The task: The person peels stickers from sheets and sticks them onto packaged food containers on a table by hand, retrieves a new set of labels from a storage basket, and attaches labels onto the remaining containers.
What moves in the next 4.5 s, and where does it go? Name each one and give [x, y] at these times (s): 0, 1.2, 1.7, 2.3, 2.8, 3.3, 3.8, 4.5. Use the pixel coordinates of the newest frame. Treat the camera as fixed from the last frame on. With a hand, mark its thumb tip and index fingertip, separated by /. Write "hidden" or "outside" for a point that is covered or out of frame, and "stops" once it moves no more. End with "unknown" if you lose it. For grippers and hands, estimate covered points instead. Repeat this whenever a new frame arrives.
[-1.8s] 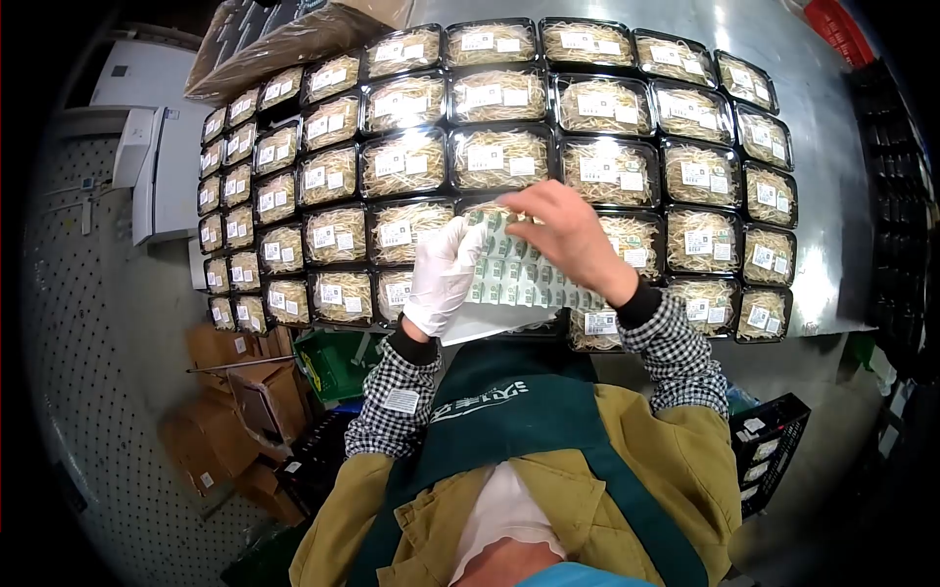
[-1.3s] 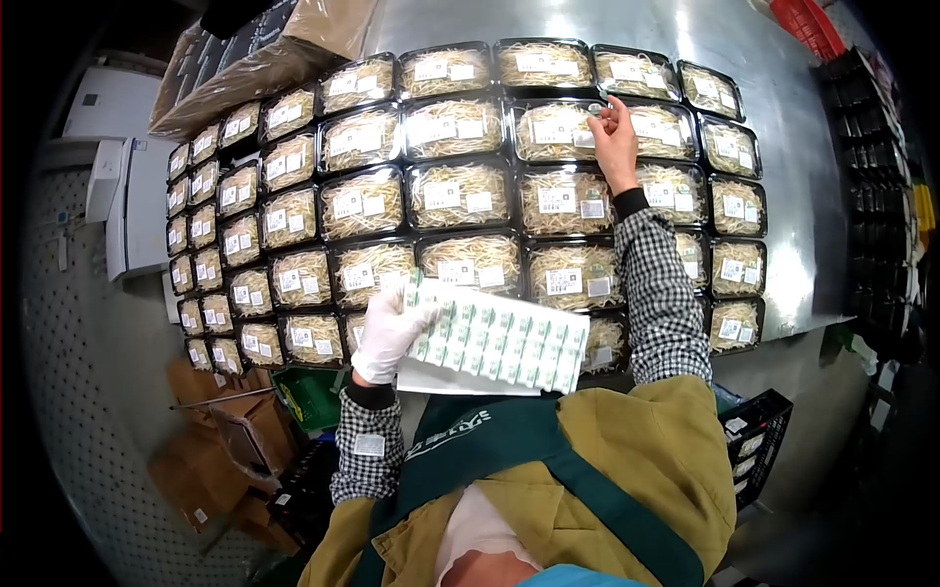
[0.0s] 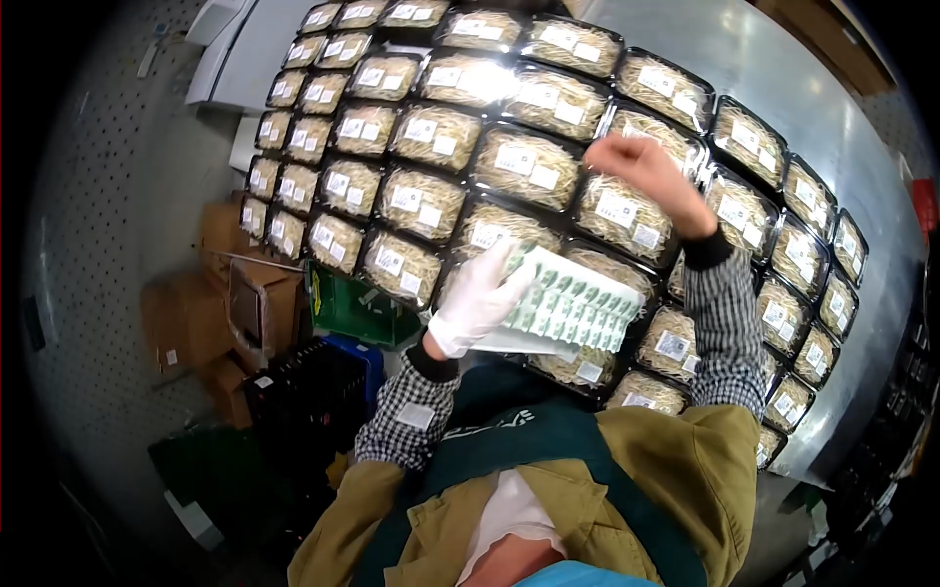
white sheet of green stickers: [561, 305] [541, 334] [523, 338] [404, 301] [343, 323] [384, 323] [384, 296] [438, 318]
left hand: [532, 266]/[527, 252] [519, 287]/[528, 262] [484, 295]/[490, 271] [345, 272]/[348, 252] [296, 288]/[297, 279] [342, 263]/[346, 263] [338, 247]/[349, 226] [385, 269]/[392, 259]
right hand: [604, 159]/[601, 151] [544, 247]/[553, 242] [666, 151]/[672, 156] [487, 298]/[494, 300] [380, 345]/[387, 307] [605, 240]/[629, 219] [648, 279]/[679, 270] [613, 372]/[626, 371]

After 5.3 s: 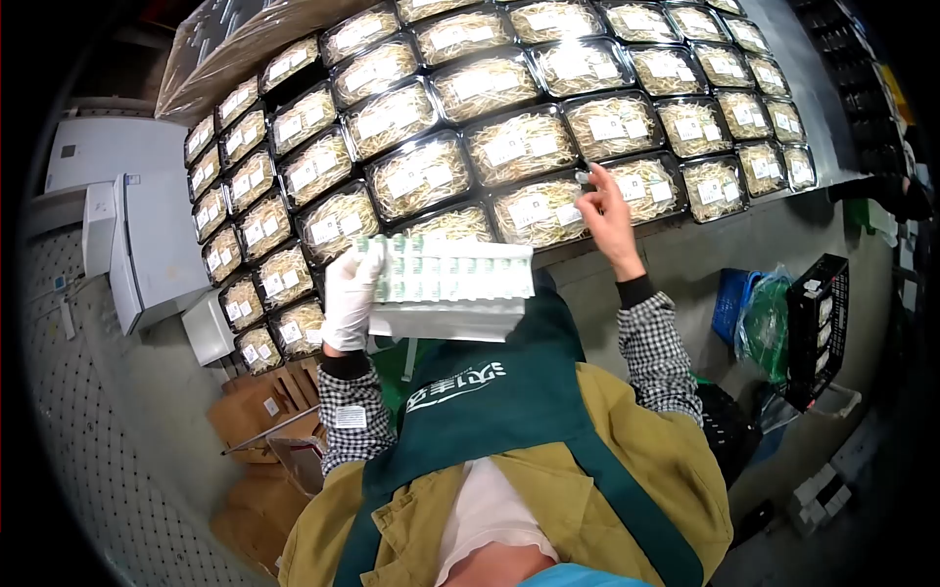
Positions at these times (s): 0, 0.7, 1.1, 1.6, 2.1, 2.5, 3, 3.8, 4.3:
white sheet of green stickers: [448, 286] [410, 248] [415, 176] [400, 155] [397, 190] [373, 182] [349, 162] [333, 232] [282, 241]
left hand: [378, 249]/[388, 255] [334, 227]/[342, 224] [357, 169]/[359, 162] [365, 139]/[372, 150] [331, 183]/[332, 177] [313, 192]/[316, 190] [305, 182]/[307, 176] [289, 249]/[282, 227] [249, 272]/[245, 263]
right hand: [578, 199]/[587, 166] [551, 112]/[561, 91] [513, 61]/[519, 58] [388, 123]/[378, 111] [486, 5]/outside outside [362, 16]/[365, 11] [387, 47]/[391, 39] [321, 172]/[326, 172]

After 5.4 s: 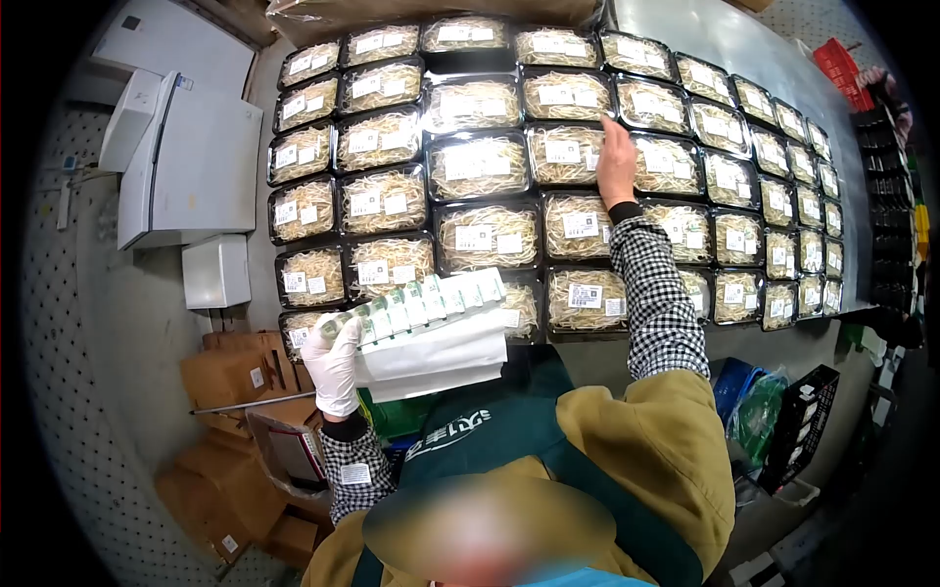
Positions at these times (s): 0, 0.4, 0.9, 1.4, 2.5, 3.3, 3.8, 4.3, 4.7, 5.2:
white sheet of green stickers: [432, 332] [458, 315] [471, 350] [452, 380] [382, 370] [367, 284] [381, 279] [398, 243] [386, 225] [397, 219]
left hand: [355, 321]/[352, 317] [379, 299]/[376, 294] [409, 317]/[407, 310] [419, 350]/[415, 348] [317, 349]/[318, 341] [335, 253]/[340, 251] [319, 243]/[332, 262] [345, 242]/[345, 228] [345, 219]/[350, 215] [343, 207]/[347, 214]
right hand: [609, 143]/[611, 117] [619, 216]/[636, 196] [628, 293]/[637, 290] [482, 355]/[474, 346] [516, 228]/[529, 206] [365, 240]/[358, 217] [453, 115]/[467, 92] [495, 92]/[502, 66] [359, 172]/[354, 156] [387, 96]/[382, 95]

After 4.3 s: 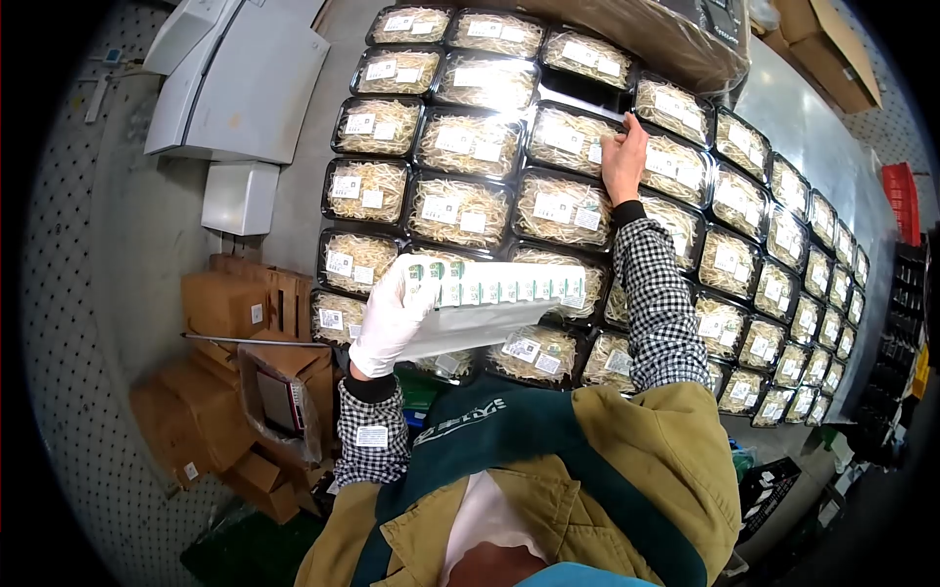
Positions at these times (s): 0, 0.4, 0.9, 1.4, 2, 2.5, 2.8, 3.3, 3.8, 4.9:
white sheet of green stickers: [492, 299] [488, 282] [502, 281] [468, 252] [434, 211] [445, 245] [413, 266] [371, 266] [340, 351] [339, 390]
left hand: [435, 282]/[436, 262] [445, 261]/[447, 253] [446, 247]/[445, 252] [404, 255]/[405, 243] [388, 210]/[390, 194] [377, 227]/[380, 218] [350, 269]/[347, 256] [318, 289]/[303, 268] [278, 375]/[272, 364] [276, 385]/[277, 381]
right hand: [610, 141]/[626, 118] [477, 219]/[473, 194] [521, 129]/[513, 122] [617, 57]/[628, 47] [515, 25]/[521, 22] [463, 92]/[458, 90] [512, 73]/[517, 75] [466, 150]/[474, 162] [407, 303]/[412, 302] [495, 138]/[501, 140]

